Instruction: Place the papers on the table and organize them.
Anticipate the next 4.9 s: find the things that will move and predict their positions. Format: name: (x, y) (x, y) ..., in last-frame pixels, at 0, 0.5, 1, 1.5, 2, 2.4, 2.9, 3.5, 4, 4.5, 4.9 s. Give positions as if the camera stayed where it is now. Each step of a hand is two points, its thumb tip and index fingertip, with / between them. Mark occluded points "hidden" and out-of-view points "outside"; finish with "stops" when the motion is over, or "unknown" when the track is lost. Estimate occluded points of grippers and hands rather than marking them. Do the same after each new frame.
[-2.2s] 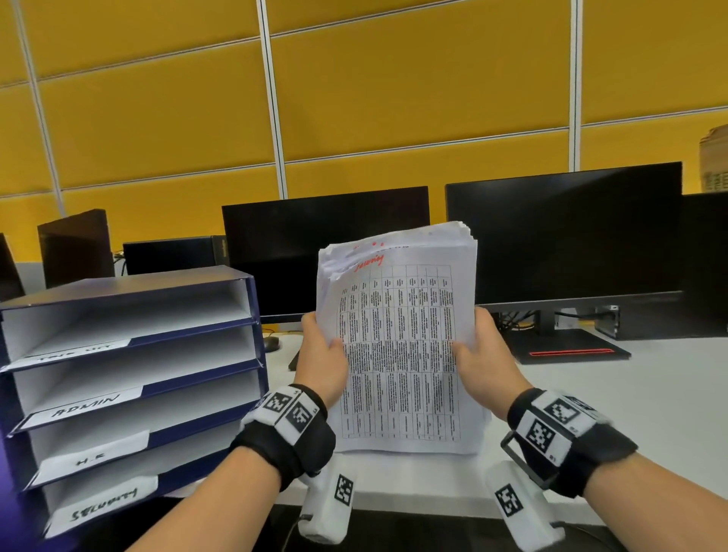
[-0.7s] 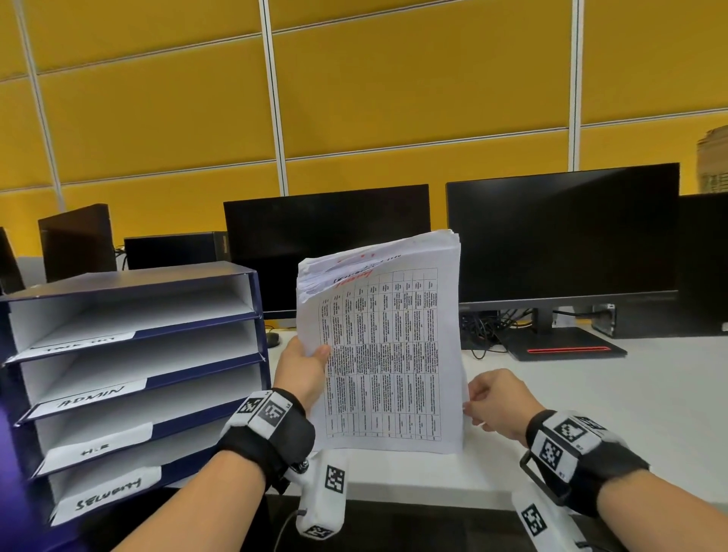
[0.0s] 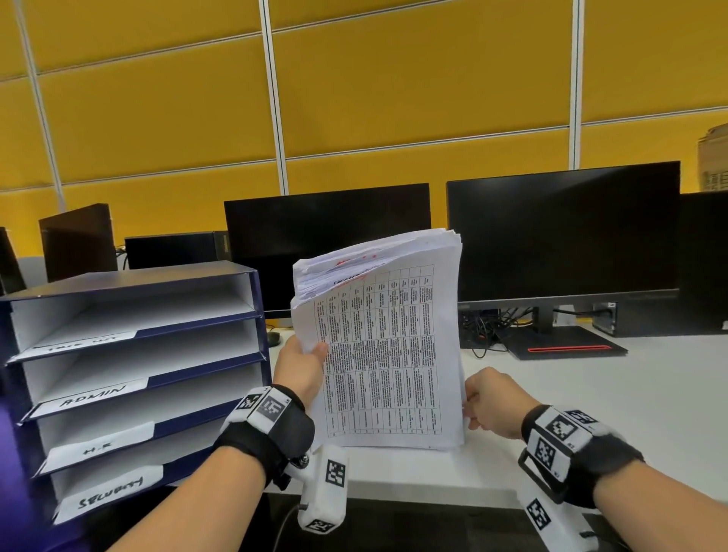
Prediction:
paper stack marked "Security" in red: (382, 345) (381, 345) (378, 338) (379, 340) (381, 344) (383, 328) (426, 374) (397, 365) (408, 365) stops
left hand: (321, 342)/(320, 332) (326, 339)/(327, 325) (322, 274)/(321, 281) (332, 273)/(304, 261) (322, 331)/(313, 327) (333, 359)/(322, 342) (361, 304)/(331, 267) (339, 317)/(332, 319) (348, 313)/(333, 283) (433, 313)/(434, 277) (441, 296)/(443, 280)
right hand: (473, 403)/(455, 409) (437, 320)/(436, 307) (430, 320)/(435, 310) (418, 304)/(430, 263) (430, 348)/(432, 313) (447, 360)/(436, 336) (460, 306)/(434, 294) (459, 337)/(463, 317) (459, 322)/(468, 294) (460, 323)/(470, 290) (463, 323)/(485, 286)

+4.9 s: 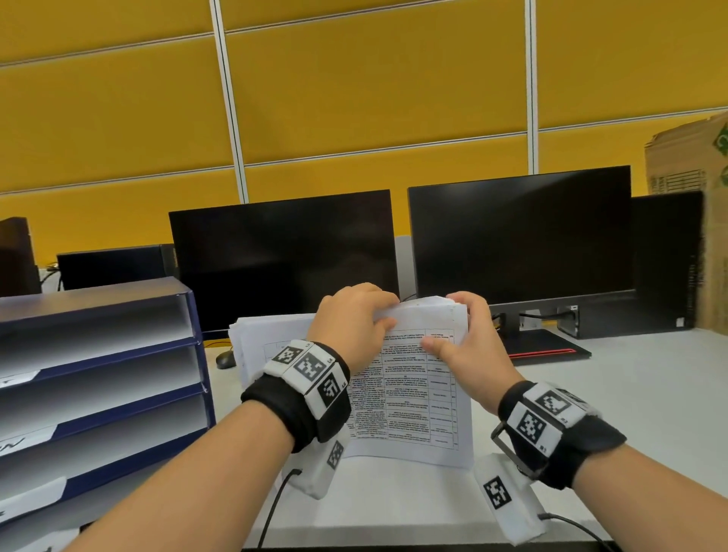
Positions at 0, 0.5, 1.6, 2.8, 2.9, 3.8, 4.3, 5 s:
paper stack marked "Security" in red: (364, 385) (367, 382) (364, 382) (362, 383) (359, 382) (382, 381) (371, 383) (367, 382)
left hand: (398, 312)/(401, 294) (396, 323)/(393, 299) (380, 316)/(381, 318) (384, 322)/(376, 316) (385, 322)/(366, 298) (305, 336)/(285, 313) (295, 337)/(277, 314) (273, 345)/(262, 318)
right hand: (424, 339)/(445, 299) (426, 339)/(441, 300) (422, 328)/(427, 315) (420, 353)/(417, 333) (426, 349)/(421, 330) (437, 333)/(446, 305) (435, 328)/(425, 289) (431, 331)/(433, 319)

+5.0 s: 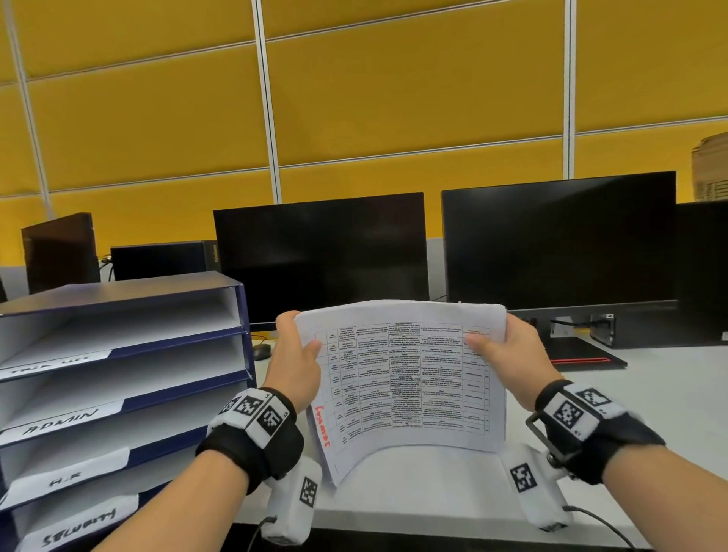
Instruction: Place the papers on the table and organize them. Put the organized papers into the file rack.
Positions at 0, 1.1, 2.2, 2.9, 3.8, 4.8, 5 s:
paper stack marked "Security" in red: (403, 378) (380, 367) (382, 316) (389, 352) (160, 535) outside outside
left hand: (314, 338)/(304, 312) (304, 345)/(307, 325) (315, 273)/(312, 270) (332, 352)/(326, 351) (39, 551)/outside outside outside/(42, 538)
right hand: (466, 332)/(468, 320) (444, 345)/(471, 279) (428, 315)/(426, 300) (445, 364)/(442, 345) (240, 502)/(247, 474) outside/(257, 539) outside/(258, 533)

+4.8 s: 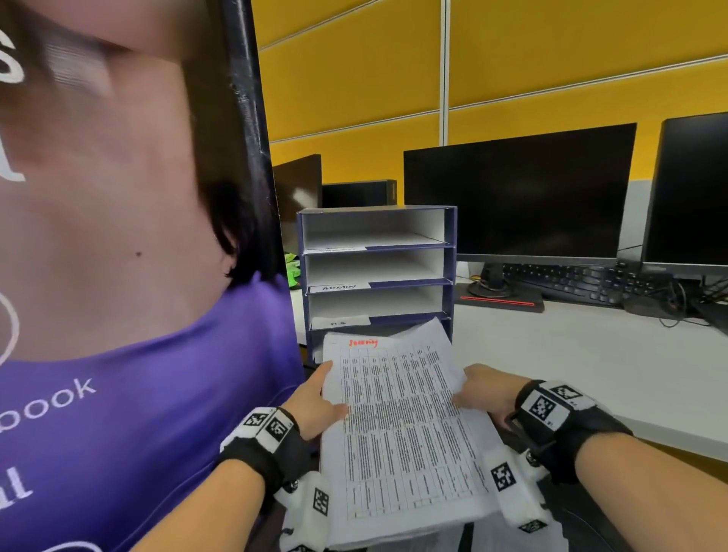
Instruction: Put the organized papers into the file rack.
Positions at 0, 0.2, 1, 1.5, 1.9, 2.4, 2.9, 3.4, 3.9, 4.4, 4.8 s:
paper stack marked "Security" in red: (400, 423) (397, 411) (384, 382) (383, 357) (375, 348) (377, 342) stops
left hand: (345, 409)/(329, 363) (346, 395)/(326, 353) (327, 388)/(326, 377) (330, 373)/(322, 378) (330, 362)/(317, 366) (327, 351)/(324, 344) (316, 371)/(324, 369) (321, 382)/(327, 368) (326, 385)/(328, 347) (326, 385)/(327, 343) (345, 407)/(347, 353)
right hand: (451, 399)/(454, 394) (446, 396)/(452, 392) (439, 367)/(442, 363) (446, 367)/(449, 376) (433, 359)/(439, 355) (429, 339)/(430, 340) (442, 356)/(436, 344) (429, 371)/(423, 363) (417, 370)/(416, 357) (417, 374)/(416, 355) (442, 392)/(425, 361)

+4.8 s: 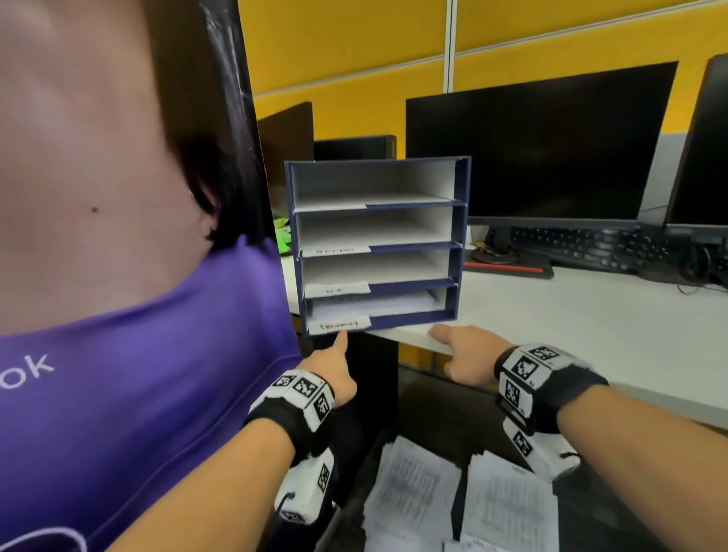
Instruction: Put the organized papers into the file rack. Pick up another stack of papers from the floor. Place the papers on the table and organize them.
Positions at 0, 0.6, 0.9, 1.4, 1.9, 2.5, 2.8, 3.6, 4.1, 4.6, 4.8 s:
paper stack marked "Task List" in red: (472, 546) (472, 546) (472, 546) (472, 546) outside outside outside (462, 502) (496, 374) (567, 244) (568, 243)
left hand: (343, 381)/(344, 323) (412, 456)/(415, 457) (448, 519)/(450, 515) outside outside outside outside (399, 437)/(382, 436) (419, 317)/(400, 311) (493, 176)/(475, 169) (518, 185)/(492, 174)
right hand: (450, 364)/(430, 330) (513, 470)/(498, 477) (534, 545)/(523, 538) outside outside outside outside (506, 507)/(496, 480) (559, 381)/(558, 353) (621, 243)/(635, 218) (609, 238)/(626, 210)

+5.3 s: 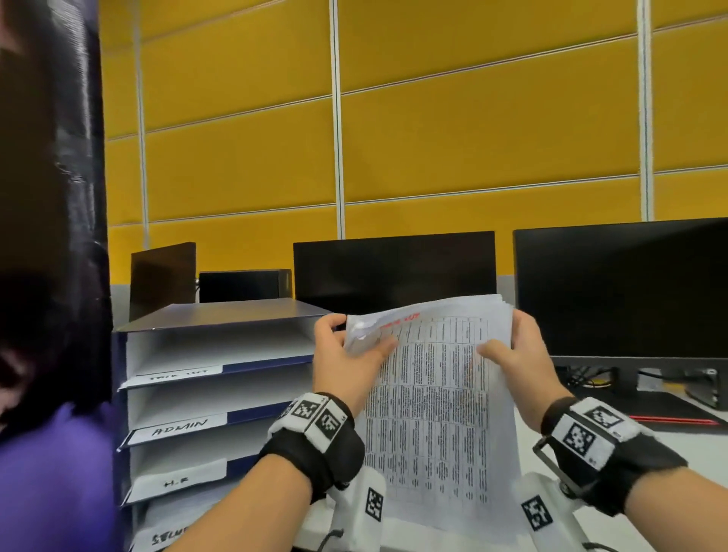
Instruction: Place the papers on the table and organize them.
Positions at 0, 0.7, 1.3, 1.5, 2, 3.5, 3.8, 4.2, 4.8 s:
paper stack marked "Task List" in red: (435, 410) (436, 406) (433, 409) (433, 410) (427, 413) (403, 403) (408, 407) (452, 404) (459, 379)
single printed sheet marked "Task List" in black: hidden hidden hidden hidden hidden (549, 315) (572, 297) (432, 278) (428, 265)
left hand: (392, 337)/(352, 317) (393, 347)/(376, 324) (389, 345)/(380, 328) (392, 345)/(380, 329) (391, 354)/(375, 332) (367, 339)/(372, 339) (377, 332)/(382, 324) (407, 325)/(393, 296) (395, 322)/(389, 305)
right hand: (475, 349)/(487, 311) (453, 321)/(441, 278) (418, 331)/(409, 331) (418, 340)/(415, 339) (418, 342)/(413, 333) (588, 239)/(582, 247) (578, 228)/(566, 236) (454, 261)/(447, 268) (495, 323)/(500, 295)

